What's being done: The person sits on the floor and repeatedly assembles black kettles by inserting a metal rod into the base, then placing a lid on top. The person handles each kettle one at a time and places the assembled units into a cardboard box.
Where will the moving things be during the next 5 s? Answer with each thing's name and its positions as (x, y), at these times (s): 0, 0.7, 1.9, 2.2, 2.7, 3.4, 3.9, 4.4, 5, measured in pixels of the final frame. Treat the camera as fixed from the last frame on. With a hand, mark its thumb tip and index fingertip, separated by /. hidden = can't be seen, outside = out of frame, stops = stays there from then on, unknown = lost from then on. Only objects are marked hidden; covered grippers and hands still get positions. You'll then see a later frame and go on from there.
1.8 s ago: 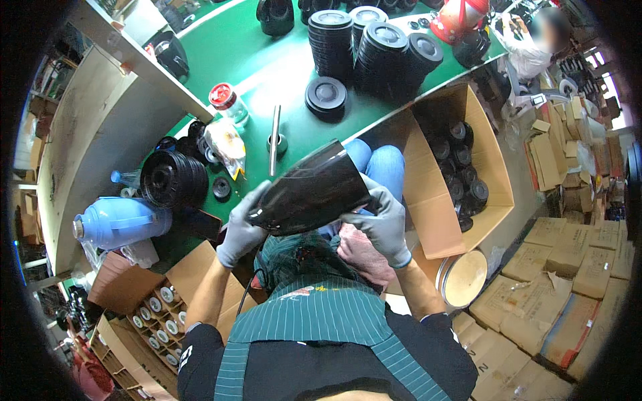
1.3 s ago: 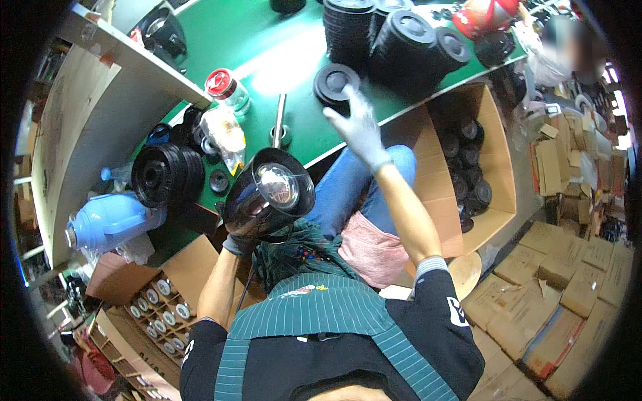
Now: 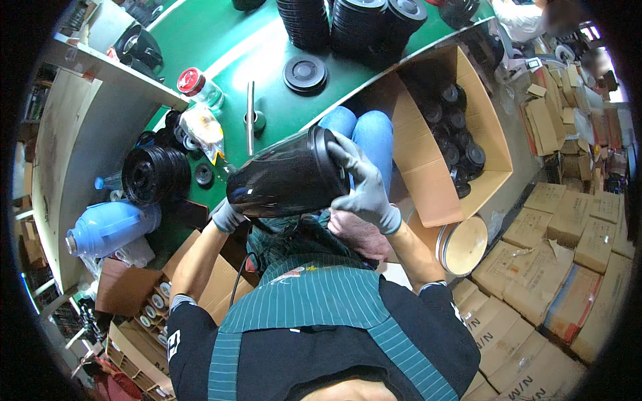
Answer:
black kettle body: (284, 178) (294, 184) (372, 184) (342, 203) (341, 210) stops
round black base lid: (331, 165) (348, 173) (400, 151) (354, 181) (359, 190) (347, 198) (338, 190) (341, 188) (364, 194)
metal T-handle wrench: (252, 119) (252, 119) (252, 119) (252, 114) (359, 168) (343, 186) (356, 191) (355, 197) (360, 175)
left hand: (257, 184)/(264, 167) (256, 181)/(268, 162) (311, 199)/(326, 179) (257, 124)/(240, 107) (346, 188)/(360, 154) (332, 139)/(346, 130) (408, 170)/(417, 172) (346, 107)/(352, 93) (359, 176)/(338, 175)
right hand: (323, 204)/(326, 144) (351, 151)/(328, 143) (395, 177)/(378, 138) (353, 183)/(346, 141) (396, 140)/(372, 127) (393, 224)/(371, 225) (306, 262)/(331, 256) (408, 128)/(347, 122) (374, 121)/(344, 100)

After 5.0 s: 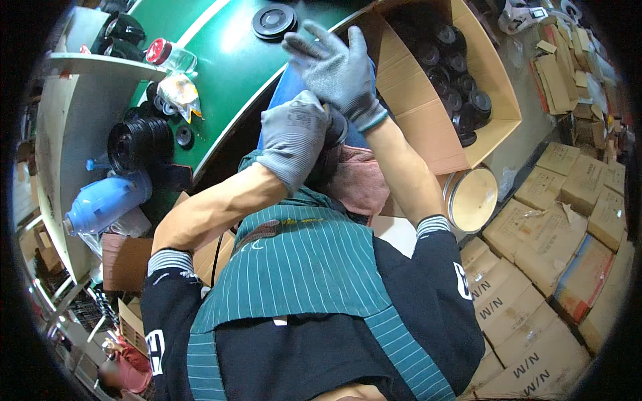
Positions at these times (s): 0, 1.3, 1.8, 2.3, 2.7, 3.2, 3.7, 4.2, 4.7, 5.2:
black kettle body: (326, 152) (325, 102) (208, 15) outside outside outside outside outside hidden hidden
black kettle body: (123, 30) (123, 30) (123, 30) (123, 30) (117, 29) outside (239, 79) (240, 102) (231, 126) (239, 118)
round black base lid: (331, 128) (347, 80) outside hidden hidden hidden hidden hidden hidden hidden
round black base lid: (274, 21) (274, 21) (274, 21) (274, 21) (274, 21) (274, 21) (274, 21) (274, 21) (280, 26) (275, 82)
metal T-handle wrench: (327, 108) (224, 73) stops
left hand: (329, 111)/(305, 112) (230, 90)/(213, 82) (205, 46)/(182, 25) outside (135, 12)/(124, 16) (145, 4)/outside (189, 115)/(186, 77) (204, 108)/(197, 88) (228, 142)/(228, 123) (232, 137)/(237, 117)
right hand: (333, 48)/(303, 34) (343, 111)/(364, 74) (303, 33)/(275, 43) (328, 67)/(305, 79) (322, 73)/(302, 83) (280, 47)/(270, 30) (277, 98)/(274, 64) (277, 72)/(285, 83) (265, 43)/(280, 9) (273, 126)/(262, 54)

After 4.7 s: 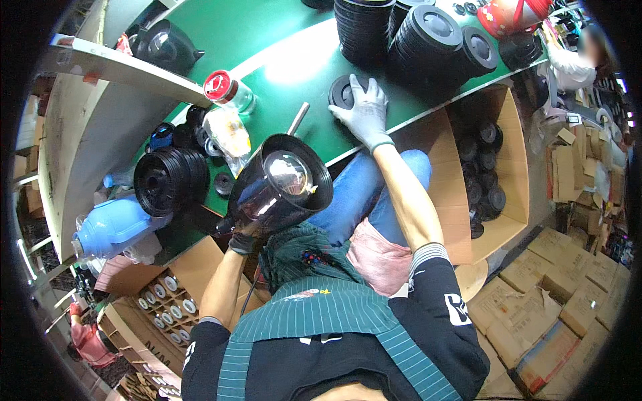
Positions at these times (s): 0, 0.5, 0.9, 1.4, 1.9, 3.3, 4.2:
black kettle body: (275, 188) (297, 202) (308, 207) (325, 226) (324, 233) (327, 229) (372, 248)
round black base lid: (350, 94) (357, 200) (377, 218) (388, 218) (395, 253) (402, 244) (389, 235)
metal T-handle wrench: (292, 128) (292, 128) (292, 128) (292, 128) (292, 128) (292, 128) (280, 124)
left hand: (273, 210)/(274, 188) (279, 209)/(286, 185) (273, 196)/(278, 175) (274, 218)/(289, 208) (286, 211)/(292, 187) (292, 217)/(298, 188) (285, 139)/(272, 114)
right hand: (332, 110)/(356, 76) (344, 242)/(356, 170) (359, 264)/(381, 180) (402, 206)/(367, 180) (391, 288)/(402, 208) (398, 278)/(417, 201) (375, 248)/(407, 210)

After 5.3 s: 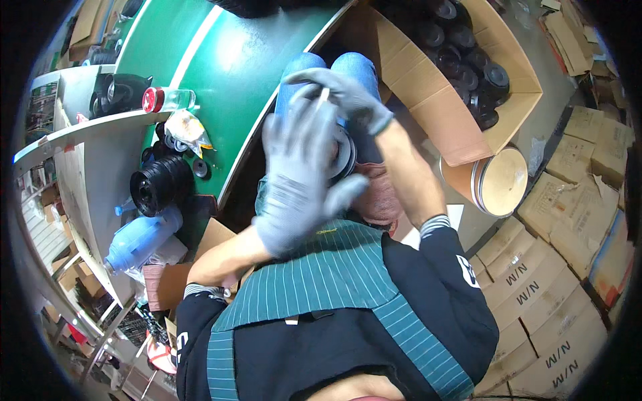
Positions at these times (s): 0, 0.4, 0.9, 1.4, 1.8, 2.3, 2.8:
round black base lid: (336, 152) (326, 158) (310, 165) (317, 162) (321, 157) (325, 151) (308, 165)
metal T-handle wrench: (319, 115) (322, 143) (308, 148) (311, 169) (310, 145) (310, 122) (301, 149)
left hand: (361, 181)/(330, 105) (295, 133)/(284, 94) (369, 90)/(393, 82) (271, 54)/(270, 39) (322, 135)/(300, 143) (323, 144)/(283, 148) (295, 128)/(285, 142)
right hand: (309, 88)/(286, 83) (367, 91)/(334, 88) (307, 244)/(328, 228) (378, 62)/(303, 58) (336, 45)/(295, 52) (322, 63)/(298, 72) (371, 113)/(378, 150)

